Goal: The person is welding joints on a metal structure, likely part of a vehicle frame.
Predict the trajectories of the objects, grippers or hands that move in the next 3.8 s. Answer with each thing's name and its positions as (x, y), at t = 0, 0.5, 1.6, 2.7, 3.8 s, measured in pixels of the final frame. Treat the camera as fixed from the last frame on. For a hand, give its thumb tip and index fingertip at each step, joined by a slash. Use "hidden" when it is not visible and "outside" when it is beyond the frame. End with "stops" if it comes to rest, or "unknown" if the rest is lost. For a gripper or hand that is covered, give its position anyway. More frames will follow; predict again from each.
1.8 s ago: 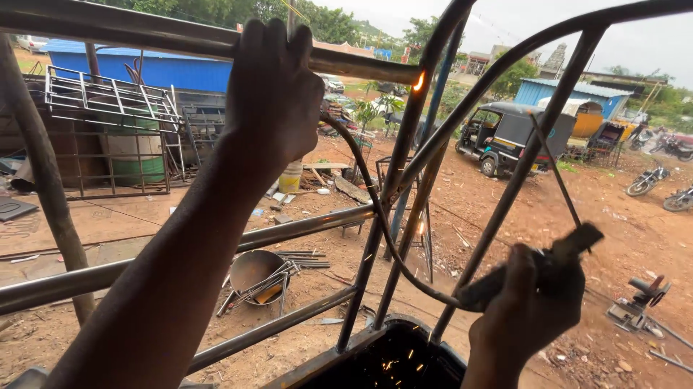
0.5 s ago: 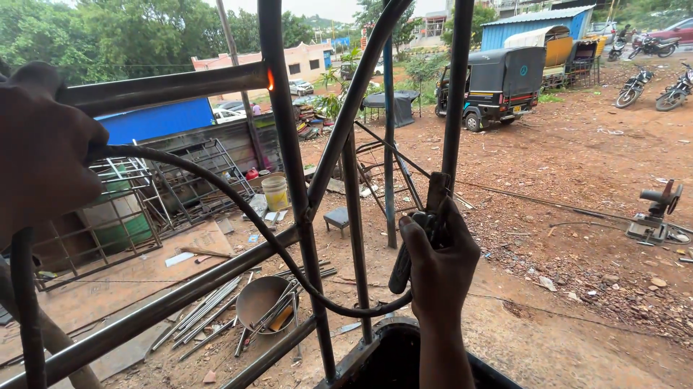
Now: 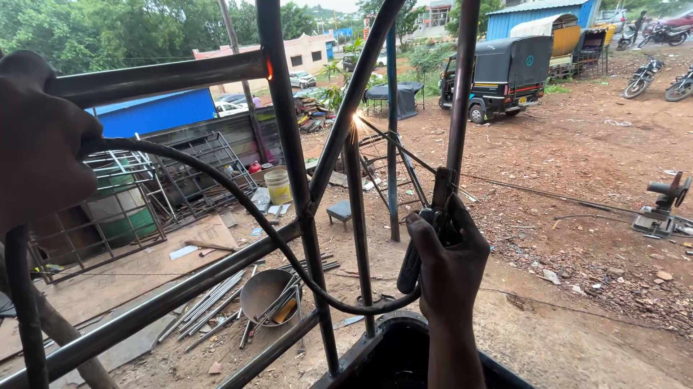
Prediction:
welding electrode holder with rod: (432, 224) (435, 224) (436, 224) (421, 228) (420, 232)
right hand: (412, 219)/(424, 200) (418, 218)/(430, 197) (419, 218)/(428, 199) (399, 230)/(411, 212) (396, 230)/(406, 217)

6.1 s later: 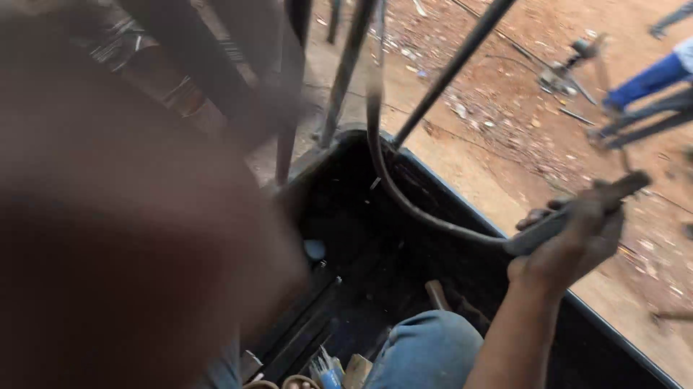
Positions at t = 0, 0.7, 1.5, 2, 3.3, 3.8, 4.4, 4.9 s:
welding electrode holder with rod: (574, 214) (510, 196) (392, 178) (387, 181) (381, 185) stops
black welding cable: (388, 186) (377, 261) (277, 226) stops
left hand: (328, 198)/(332, 178) (347, 262)/(340, 252) (385, 233)/(376, 198) (384, 236)/(368, 199) (388, 242)/(373, 205) (391, 243)/(370, 206) (389, 242)/(373, 204) (391, 249)/(373, 213)
right hand: (582, 195)/(586, 185) (500, 172)/(517, 160) (373, 179)/(398, 154) (370, 183)/(391, 160) (367, 192)/(390, 159) (366, 193)/(387, 161) (368, 187)/(389, 161) (365, 193)/(384, 161)

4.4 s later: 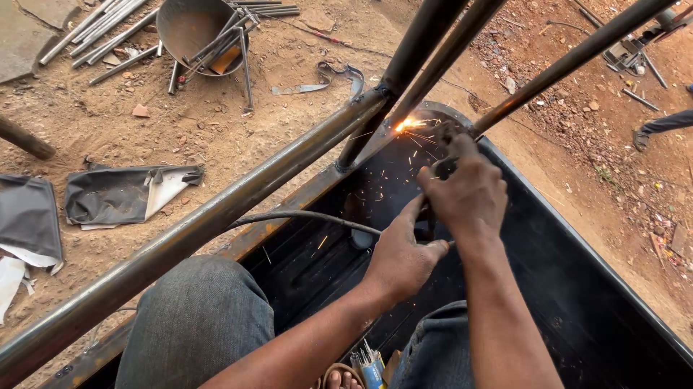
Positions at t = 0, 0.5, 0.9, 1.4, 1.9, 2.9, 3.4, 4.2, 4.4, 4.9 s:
welding electrode holder with rod: (442, 171) (439, 172) (442, 174) (444, 172) (445, 171) (447, 166) (440, 171) (540, 169) (514, 153) (565, 129)
black welding cable: (305, 214) (311, 214) (307, 215) (304, 215) (306, 216) (306, 217) (304, 216) (319, 195) (285, 180) (430, 211)
left hand: (446, 245)/(428, 195) (448, 254)/(425, 206) (446, 253)/(421, 201) (446, 252)/(426, 196) (447, 252)/(427, 194) (446, 252)/(427, 191) (442, 255)/(423, 201) (438, 236)/(438, 186) (431, 210)/(441, 180) (452, 193)/(469, 170)
right hand: (423, 174)/(451, 143) (418, 180)/(445, 143) (420, 178)/(442, 155) (424, 174)/(451, 151) (423, 174)/(449, 152) (426, 165)/(454, 141) (420, 174)/(440, 161) (574, 132)/(554, 138) (543, 123)/(528, 124) (543, 114)/(585, 102)

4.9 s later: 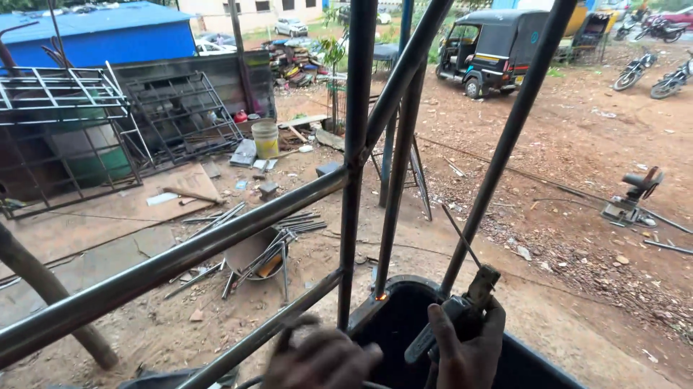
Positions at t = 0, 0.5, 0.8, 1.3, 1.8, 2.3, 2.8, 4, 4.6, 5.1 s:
welding electrode holder with rod: (460, 313) (439, 234) (422, 239) (435, 240) (433, 240) (428, 243) (420, 247) (418, 243) stops
black welding cable: (374, 385) (362, 384) (357, 382) (355, 383) (350, 383) (338, 379) (337, 384) (333, 387) stops
left hand: (369, 366)/(373, 350) (315, 210)/(296, 107) (281, 193)/(232, 103) (272, 183)/(219, 90) (272, 177)/(220, 88) (278, 175)/(221, 91) (281, 173)/(220, 89) (272, 171)/(216, 92) (277, 170)/(218, 90) (281, 171)/(221, 91)
right hand: (440, 307)/(467, 294) (412, 238)/(444, 197) (404, 240)/(441, 196) (420, 236)/(432, 203) (418, 238)/(423, 218) (405, 243)/(441, 197) (399, 251)/(417, 221) (398, 243)/(426, 204) (398, 241)/(412, 218) (394, 239)/(423, 202)

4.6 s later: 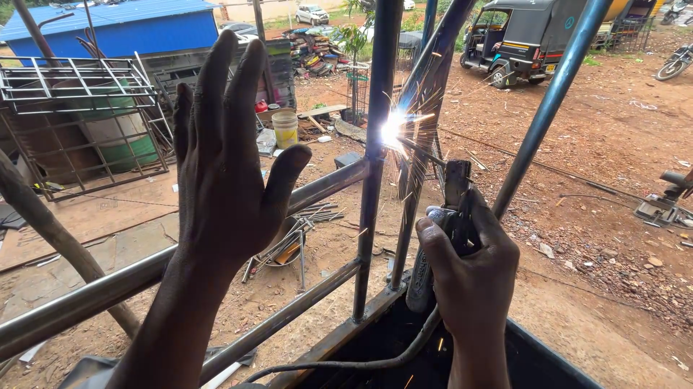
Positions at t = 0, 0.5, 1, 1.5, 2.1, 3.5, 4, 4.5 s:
welding electrode holder with rod: (446, 227) (445, 225) (442, 224) (454, 222) (446, 221) (483, 237) outside hidden
black welding cable: (357, 367) (356, 367) (358, 366) (356, 365) (355, 363) (361, 354) (578, 264) outside
left hand: (307, 147)/(248, 61) (311, 148)/(251, 63) (310, 149)/(251, 65) (305, 149)/(249, 66) (310, 149)/(250, 63) (305, 160)/(254, 85) (414, 262)/(379, 231) (486, 247)/(471, 242)
right hand: (427, 224)/(442, 201) (423, 222)/(454, 185) (419, 224)/(443, 191) (429, 222)/(474, 184) (423, 219)/(469, 202) (489, 214)/(479, 212) outside unknown

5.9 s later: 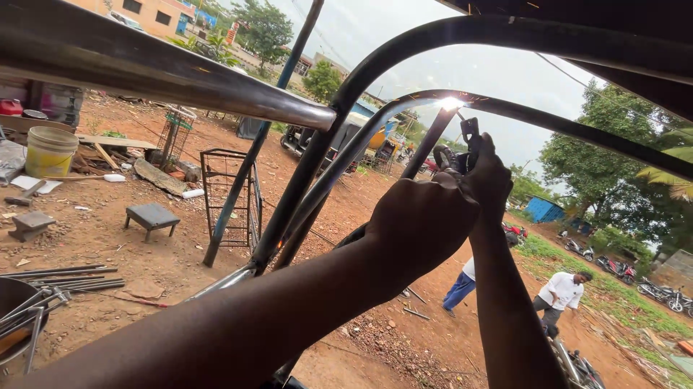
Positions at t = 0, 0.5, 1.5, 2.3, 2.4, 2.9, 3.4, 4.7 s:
right hand: (437, 166)/(485, 134) (444, 158)/(479, 136) (435, 164)/(472, 139) (444, 159)/(474, 137) (442, 159)/(475, 136) (441, 159)/(471, 139) (439, 162)/(476, 135) (458, 157)/(492, 152)

